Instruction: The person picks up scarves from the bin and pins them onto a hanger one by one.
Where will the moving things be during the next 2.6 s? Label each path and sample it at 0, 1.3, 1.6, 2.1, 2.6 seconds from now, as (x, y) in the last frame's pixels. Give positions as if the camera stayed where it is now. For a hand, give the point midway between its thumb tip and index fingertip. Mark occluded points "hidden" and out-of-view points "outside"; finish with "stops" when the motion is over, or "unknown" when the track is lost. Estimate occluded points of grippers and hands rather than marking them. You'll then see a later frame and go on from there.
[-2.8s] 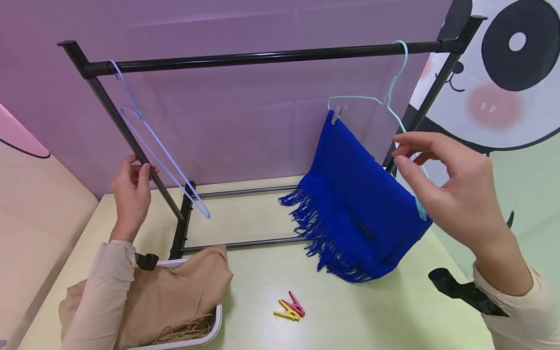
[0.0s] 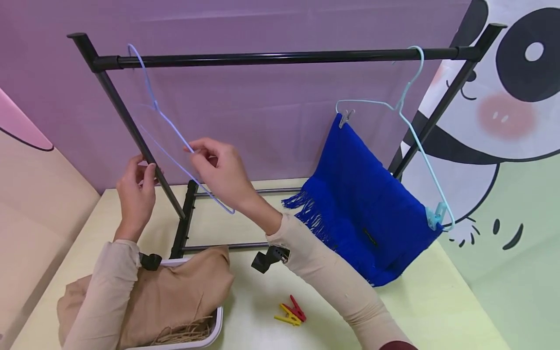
lavender wire hanger: (175, 140) (234, 165) (233, 185) (247, 191) (270, 190)
right hand: (204, 155) (275, 184) (285, 193) (298, 193) (319, 193)

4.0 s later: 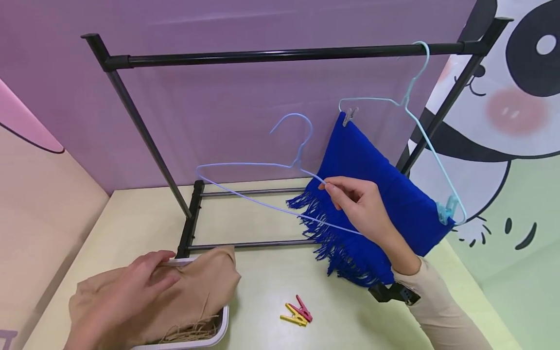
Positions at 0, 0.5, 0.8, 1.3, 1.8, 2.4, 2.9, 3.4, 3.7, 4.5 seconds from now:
lavender wire hanger: (290, 181) (282, 183) (282, 183) (280, 185) (278, 187) (266, 192) (262, 177) (267, 160) (268, 156) (231, 206)
tan fringed scarf: (168, 298) (168, 298) (166, 298) (167, 297) (175, 289) (185, 271) (209, 240) (230, 217) (251, 240) (245, 236)
left hand: (193, 260) (176, 269) (165, 269) (161, 274) (170, 257) (187, 220) (197, 173) (199, 129) (238, 155) (240, 139)
right hand: (334, 187) (327, 188) (327, 189) (324, 190) (322, 192) (313, 196) (303, 192) (301, 184) (311, 180) (282, 219)

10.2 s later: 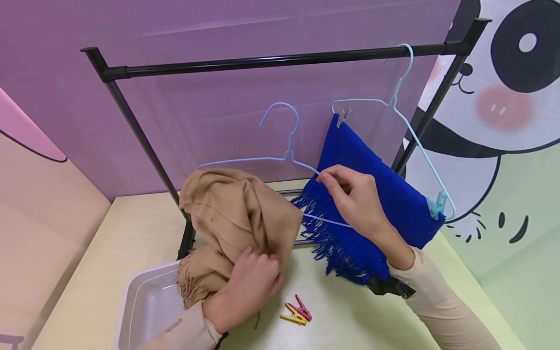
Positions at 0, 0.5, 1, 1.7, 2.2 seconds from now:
lavender wire hanger: (285, 172) (286, 170) (283, 167) (276, 155) (283, 137)
tan fringed scarf: (238, 233) (238, 231) (235, 218) (236, 222) (256, 203)
left hand: (285, 272) (285, 264) (276, 239) (259, 178) (289, 138)
right hand: (330, 178) (331, 177) (328, 174) (321, 167) (327, 160)

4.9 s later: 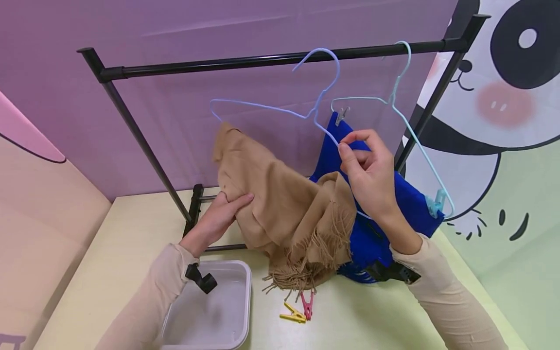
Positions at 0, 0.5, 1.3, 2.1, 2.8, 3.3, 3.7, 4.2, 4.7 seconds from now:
lavender wire hanger: (306, 132) (285, 147) (284, 155) (287, 150) (288, 151) (292, 151) (295, 150) (298, 154) (297, 138)
tan fringed scarf: (284, 209) (277, 212) (284, 222) (286, 221) (268, 213) (275, 210) (276, 209) (267, 214) (268, 201)
left hand: (266, 192) (268, 167) (256, 163) (264, 202) (224, 169) (250, 193) (246, 178) (224, 170) (230, 168)
right hand: (349, 146) (329, 161) (331, 162) (332, 156) (336, 157) (339, 156) (341, 158) (346, 160) (345, 146)

